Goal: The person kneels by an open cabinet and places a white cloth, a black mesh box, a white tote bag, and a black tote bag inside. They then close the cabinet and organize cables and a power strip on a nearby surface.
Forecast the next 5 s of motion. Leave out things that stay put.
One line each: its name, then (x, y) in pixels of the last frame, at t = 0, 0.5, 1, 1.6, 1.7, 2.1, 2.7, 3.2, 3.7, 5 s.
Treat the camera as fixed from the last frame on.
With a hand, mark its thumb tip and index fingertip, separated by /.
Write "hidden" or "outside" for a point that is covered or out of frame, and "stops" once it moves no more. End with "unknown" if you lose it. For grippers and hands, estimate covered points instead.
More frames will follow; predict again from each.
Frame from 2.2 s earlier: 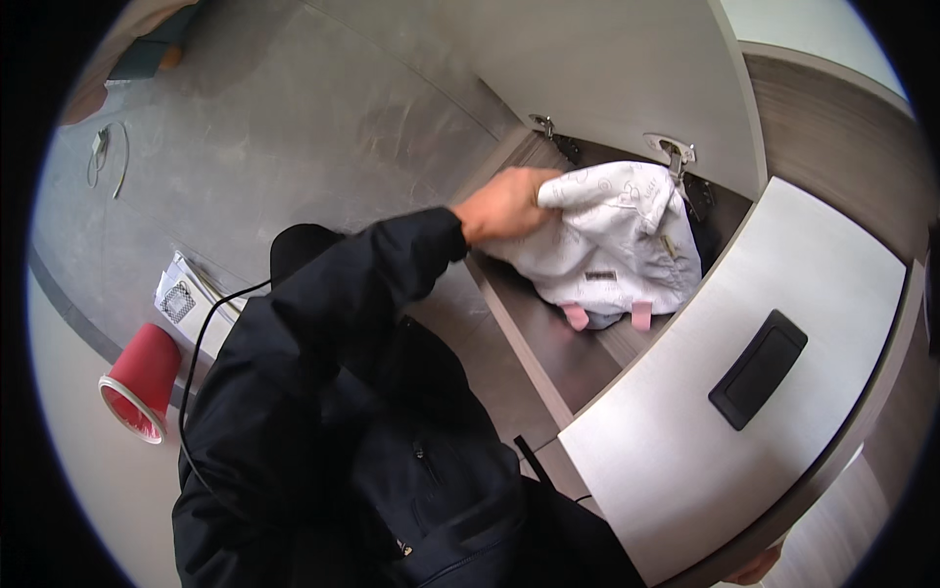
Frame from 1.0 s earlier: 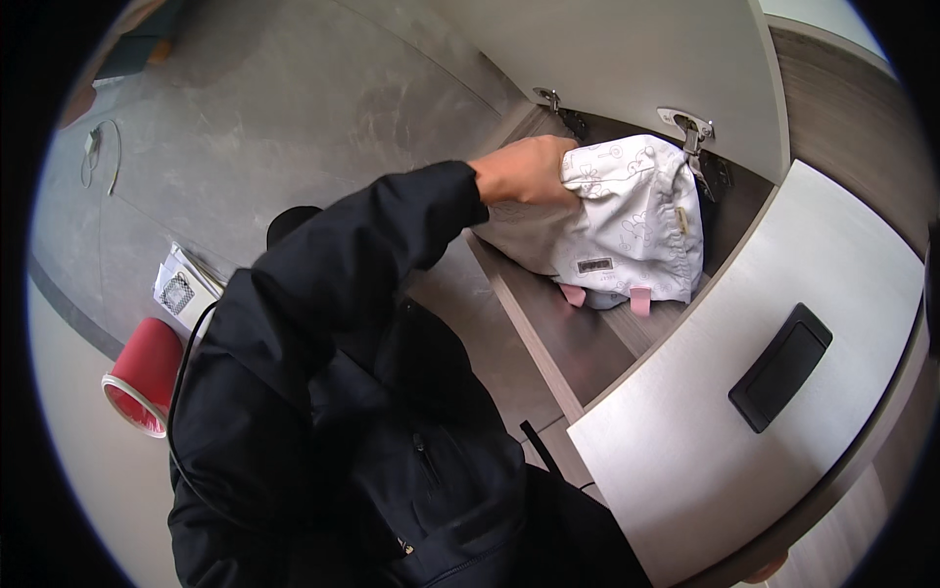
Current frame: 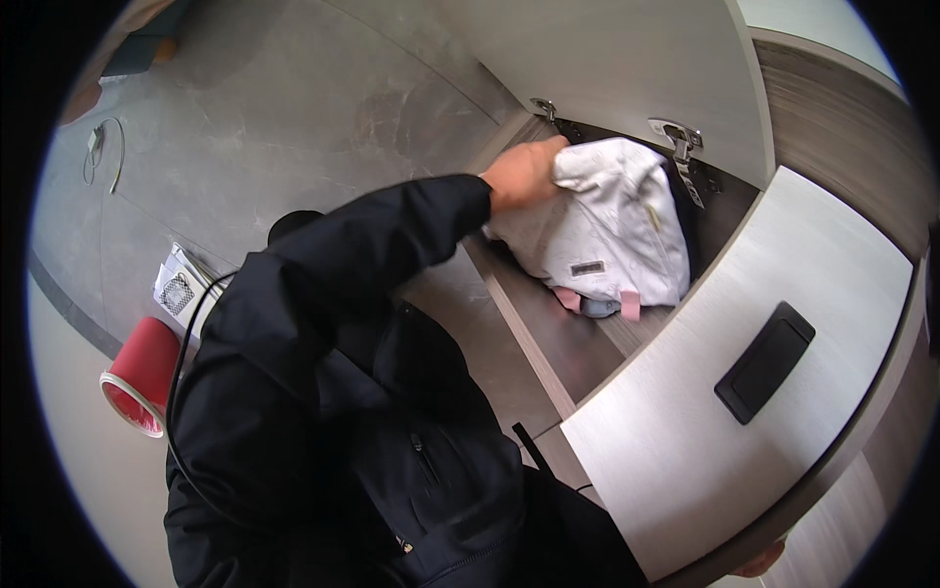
white tote bag with pink handles: (605, 228) (608, 248) (565, 225) (565, 225) (565, 225) (565, 225) (565, 225) (565, 225) (565, 225) (559, 275)
black tote bag with piano print: (681, 206) (694, 224) (682, 195) (682, 195) (682, 195) (682, 195) (682, 195) (682, 195) (682, 195) (633, 309)
left hand: (572, 187)/(568, 162) (578, 224)/(594, 176) (250, 258)/(235, 243) (238, 285)/(235, 278) (235, 256)/(235, 247) (249, 130)/(263, 101) (272, 163)/(279, 148) (269, 68)/(277, 45) (272, 52)/(279, 22) (549, 225)/(584, 231)
right hand: (730, 573)/(758, 544) (743, 545)/(725, 544) (765, 516)/(750, 509) (738, 527)/(730, 524) (725, 537)/(728, 525) (728, 539)/(759, 548) (814, 485)/(824, 486) (780, 531)/(785, 518) (692, 564)/(703, 543) outside/(694, 570)

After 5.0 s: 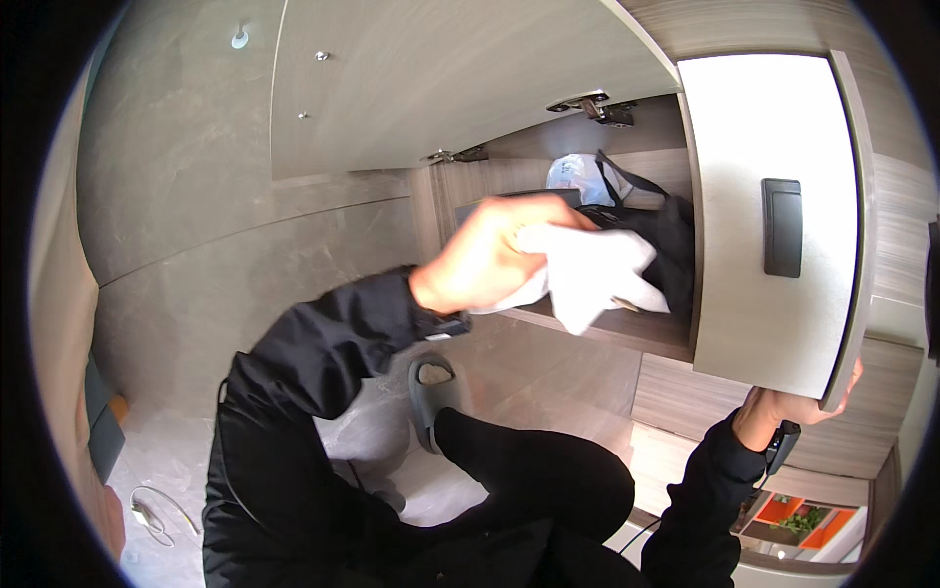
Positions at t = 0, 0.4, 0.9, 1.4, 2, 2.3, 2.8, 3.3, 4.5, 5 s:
white tote bag with pink handles: (580, 272) (409, 268) (227, 225) (133, 379) (138, 389) (150, 410) stops
black tote bag with piano print: (646, 243) (460, 140) (207, 57) (104, 231) (74, 306) (104, 307) stops
dark gray mesh basket: (507, 206) (479, 225) (457, 240) (383, 263) (352, 420) (345, 423) (350, 418) (351, 339) (527, 229) (528, 232)
left hand: (549, 254)/(577, 236) (220, 240)/(215, 174) (56, 331)/(81, 270) (86, 469)/(81, 432) (119, 475)/(98, 461) (151, 478)/(105, 486) (218, 393)/(191, 358) (277, 383)/(268, 368) (486, 253)/(478, 237) (356, 273)/(360, 265)
right hand: (838, 381)/(837, 347) (835, 342)/(839, 329) (566, 467)/(566, 451) (404, 330)/(399, 320) (397, 432)/(390, 421) (378, 413)/(373, 406) (391, 357)/(394, 335) (423, 306)/(434, 287) (439, 369)/(429, 356) (415, 369)/(405, 369)

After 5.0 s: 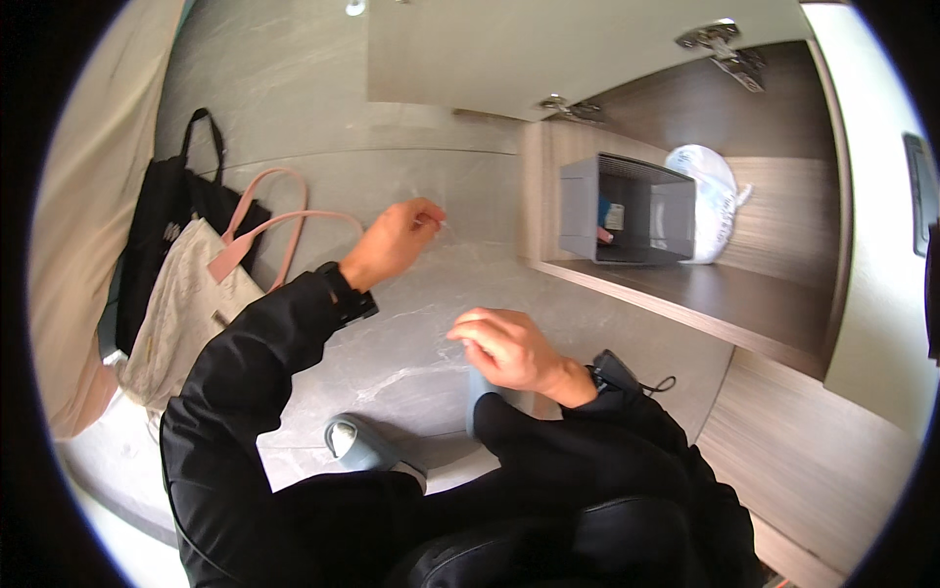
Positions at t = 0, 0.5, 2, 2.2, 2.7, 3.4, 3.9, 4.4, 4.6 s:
white tote bag with pink handles: (184, 309) (184, 309) (184, 309) (184, 309) (205, 335) (282, 343) (298, 345) (302, 344) (308, 345)
left hand: (433, 225)/(439, 219) (574, 218)/(551, 208) (512, 225)/(519, 197) (314, 221)/(305, 194) (188, 318)/(181, 300) (273, 380)/(274, 342) (281, 375)/(288, 333) (288, 383)/(292, 339) (294, 388)/(298, 347)
right hand: (470, 338)/(459, 335) (484, 347)/(475, 340) (484, 349)/(477, 347) (477, 348)/(469, 347) (437, 355)/(429, 348) (329, 314)/(321, 257) (388, 270)/(387, 265) (354, 312)/(349, 309) (353, 296)/(338, 291)

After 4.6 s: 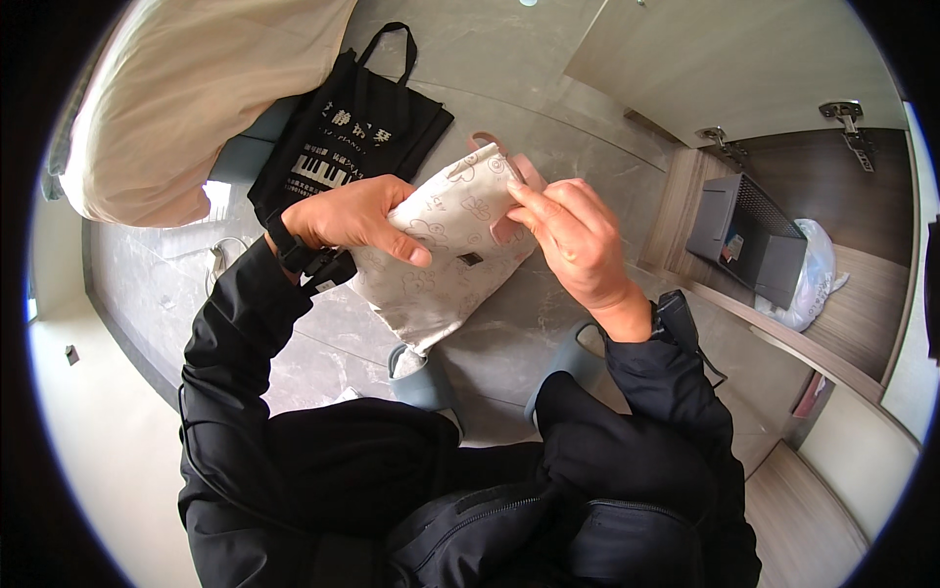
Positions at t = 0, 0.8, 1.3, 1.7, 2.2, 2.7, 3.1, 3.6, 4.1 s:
white tote bag with pink handles: (444, 250) (445, 245) (444, 248) (445, 247) (435, 246) (433, 233) (424, 221) stops
left hand: (430, 268)/(442, 241) (415, 254)/(437, 220) (420, 264)/(437, 235) (425, 263)/(440, 236) (415, 253)/(428, 225) (412, 182)/(397, 134) (487, 292)/(495, 252) (471, 288)/(482, 271) (422, 282)/(423, 275)
right hand: (524, 214)/(522, 197) (599, 221)/(596, 224) (541, 195)/(551, 194) (526, 216)/(524, 196) (574, 201)/(572, 202) (557, 242)/(562, 240) (503, 266)/(518, 242) (475, 281)/(477, 218) (489, 252)/(462, 240)

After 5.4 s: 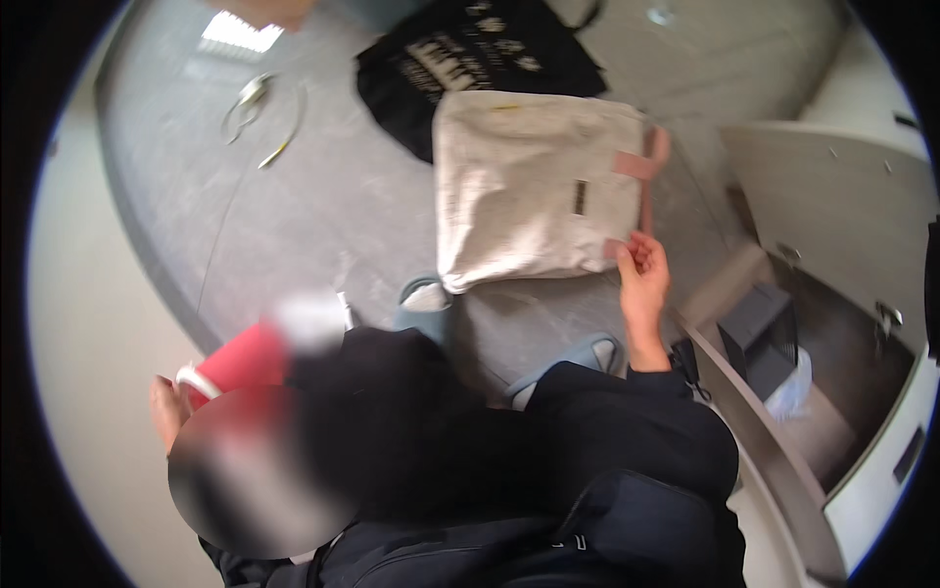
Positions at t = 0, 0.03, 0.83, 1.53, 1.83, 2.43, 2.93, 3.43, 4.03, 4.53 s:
white tote bag with pink handles: (536, 188) (536, 185) (555, 184) (550, 181) (551, 183) (549, 186) (546, 181) (549, 175) (552, 170) (547, 182)
left hand: (182, 373)/(178, 373) (177, 360)/(172, 356) (569, 159)/(549, 143) (539, 154)/(532, 149) (550, 148)/(552, 141) (538, 137)/(539, 132) (485, 151)/(483, 145) (185, 361)/(185, 365) (219, 406)/(213, 409) (224, 403)/(215, 401)
right hand: (612, 254)/(618, 243) (624, 248)/(637, 237) (636, 252)/(654, 240) (640, 257)/(654, 242) (636, 257)/(648, 241) (633, 258)/(640, 244) (634, 258)/(640, 245) (654, 251)/(656, 237) stops

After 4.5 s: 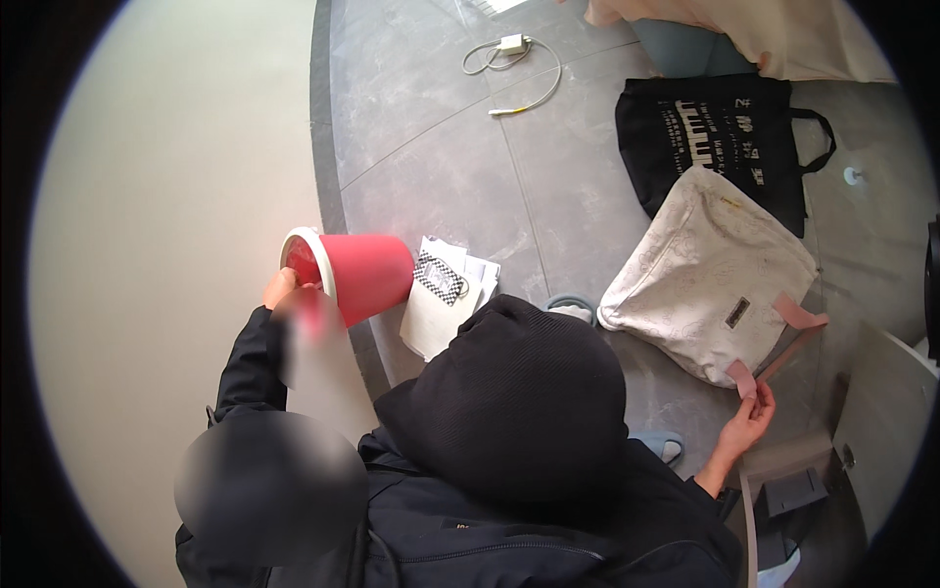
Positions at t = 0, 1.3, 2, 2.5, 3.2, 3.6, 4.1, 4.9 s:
white tote bag with pink handles: (708, 279) (713, 285) (716, 328) (724, 371) (763, 375) (765, 437) (838, 470) (809, 537)
left hand: (305, 284)/(297, 277) (718, 228)/(730, 216) (699, 220)/(702, 208) (629, 309)/(681, 269) (763, 329)/(773, 301) (700, 339)/(738, 295) (819, 444)/(860, 444) (834, 506)/(850, 499)
right hand: (753, 394)/(761, 384) (724, 374)/(731, 354) (749, 407)/(778, 387) (749, 447)/(765, 440) (792, 411)/(787, 421) (813, 487)/(814, 489) (761, 542)/(761, 564) unknown

